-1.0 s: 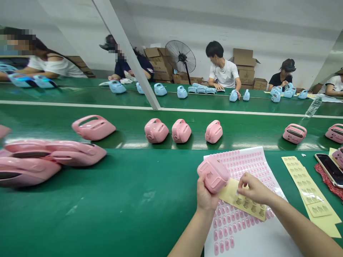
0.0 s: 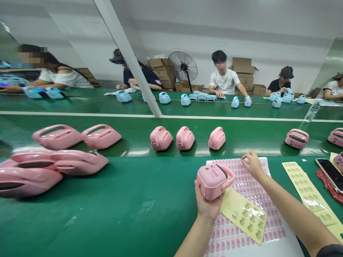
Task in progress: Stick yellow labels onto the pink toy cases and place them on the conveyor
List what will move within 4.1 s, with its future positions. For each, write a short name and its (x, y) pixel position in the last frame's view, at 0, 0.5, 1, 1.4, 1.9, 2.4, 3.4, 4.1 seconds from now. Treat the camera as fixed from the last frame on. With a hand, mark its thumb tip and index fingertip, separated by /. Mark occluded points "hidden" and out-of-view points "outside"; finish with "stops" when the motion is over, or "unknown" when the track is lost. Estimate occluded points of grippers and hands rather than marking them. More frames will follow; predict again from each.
pink toy case with handle: (214, 180) (211, 181) (210, 182) (212, 180) (230, 183) (233, 187) (243, 197) (264, 133)
yellow label sheet: (243, 214) (243, 214) (243, 214) (243, 214) (243, 214) (243, 214) (243, 214) (234, 200)
left hand: (200, 179)/(208, 169) (197, 182)/(211, 170) (199, 183)/(211, 170) (199, 181)/(209, 169) (235, 199)/(220, 171) (236, 204)/(227, 175) (245, 220)/(233, 179) (247, 207)/(248, 195)
right hand: (242, 160)/(240, 161) (220, 176)/(222, 182) (221, 178)/(224, 181) (241, 161)/(239, 160) (235, 162)/(236, 165) (233, 179)/(236, 183) (243, 173)/(251, 176) (258, 129)/(261, 127)

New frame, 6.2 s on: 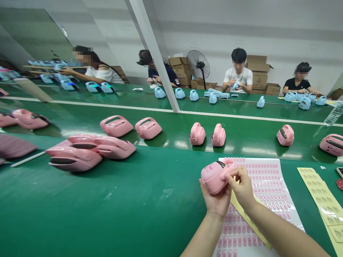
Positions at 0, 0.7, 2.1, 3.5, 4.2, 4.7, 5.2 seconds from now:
pink toy case with handle: (218, 176) (224, 173) (245, 185) (236, 181) (238, 180) stops
yellow label sheet: (248, 218) (248, 218) (248, 218) (248, 218) (251, 212) stops
left hand: (203, 177)/(219, 167) (210, 174)/(217, 163) (246, 202)/(239, 171) (226, 169)/(233, 167) (229, 170)/(230, 167) (231, 174)/(228, 164) (234, 176)/(228, 165)
right hand: (226, 174)/(226, 180) (245, 160)/(243, 158) (245, 179)/(244, 180) (250, 204)/(249, 206) (250, 213)/(253, 211) (242, 180)/(246, 181) (243, 181)/(247, 184)

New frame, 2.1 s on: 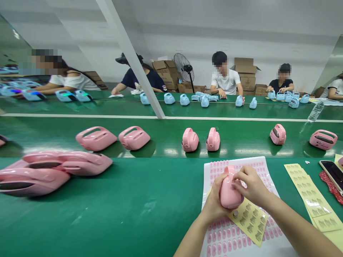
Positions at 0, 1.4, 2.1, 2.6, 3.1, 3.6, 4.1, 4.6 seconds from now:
pink toy case with handle: (231, 189) (220, 187) (222, 185) (225, 187) (224, 187) (227, 188) (254, 136) (261, 135)
pink toy case with handle: (213, 139) (213, 139) (213, 139) (213, 139) (213, 139) (213, 139) (213, 139) (220, 137)
yellow label sheet: (244, 216) (244, 216) (240, 216) (238, 215) (238, 215) (238, 215) (232, 209) (233, 207)
left hand: (236, 206)/(227, 175) (214, 175)/(221, 171) (215, 175)/(218, 171) (218, 179)/(216, 169) (222, 181)/(216, 170) (219, 197)/(226, 174) (238, 204)/(240, 190) (240, 198)/(239, 194)
right hand: (233, 182)/(232, 184) (241, 208)/(240, 209) (240, 217)/(242, 214) (230, 184)/(234, 185) (231, 185)/(234, 187) (237, 174)/(238, 167) (257, 130)/(262, 123) (224, 136)/(232, 129)

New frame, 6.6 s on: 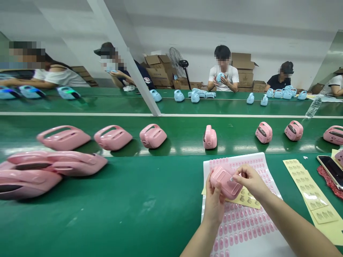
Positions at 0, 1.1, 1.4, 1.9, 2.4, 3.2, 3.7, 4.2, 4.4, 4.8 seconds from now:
pink toy case with handle: (226, 181) (219, 183) (218, 181) (216, 181) (229, 174) (229, 175) stops
left hand: (217, 181)/(214, 169) (215, 178)/(212, 171) (219, 179)/(213, 170) (212, 178)/(212, 171) (221, 182)/(212, 171) (225, 184)/(225, 180) (221, 184)/(225, 186) stops
right hand: (233, 177)/(236, 178) (238, 154)/(235, 150) (227, 160)/(222, 151) (226, 186)/(226, 163) (236, 188)/(239, 161) (239, 185)/(232, 169) (238, 186)/(231, 171) stops

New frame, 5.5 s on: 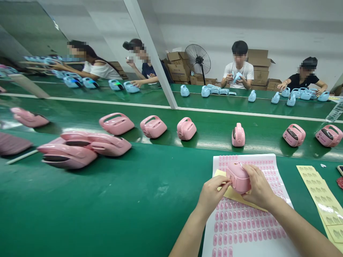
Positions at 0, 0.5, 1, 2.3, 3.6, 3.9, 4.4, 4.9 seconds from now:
pink toy case with handle: (239, 176) (239, 176) (239, 177) (240, 178) (240, 177) (240, 180) (243, 182) (243, 184)
right hand: (243, 188)/(242, 167) (242, 186)/(242, 166) (244, 188)/(241, 168) (245, 190)/(242, 168) (245, 188)/(243, 167) (244, 190)/(242, 168) (252, 194)/(244, 170) (253, 196)/(243, 172)

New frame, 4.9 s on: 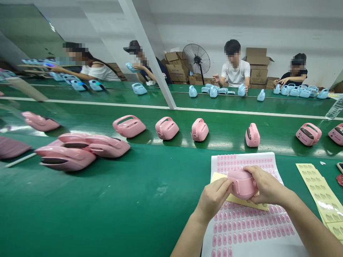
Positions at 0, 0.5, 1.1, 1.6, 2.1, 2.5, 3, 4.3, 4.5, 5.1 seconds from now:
pink toy case with handle: (242, 183) (241, 185) (240, 188) (235, 178) (217, 177) (214, 175) (222, 171) (213, 174) stops
left hand: (230, 185)/(235, 183) (220, 172)/(227, 166) (237, 199)/(235, 172) (218, 174)/(226, 167) (202, 174)/(218, 163) (200, 173)/(212, 166) (209, 167)/(219, 161) (203, 176)/(213, 163) stops
right hand: (253, 195)/(241, 171) (251, 198)/(243, 170) (252, 201)/(242, 173) (241, 194)/(245, 165) (247, 171)/(246, 171) (249, 163)/(250, 165) (250, 187)/(251, 188) (220, 170)/(221, 174) (221, 170)/(221, 173) (230, 160)/(232, 153)

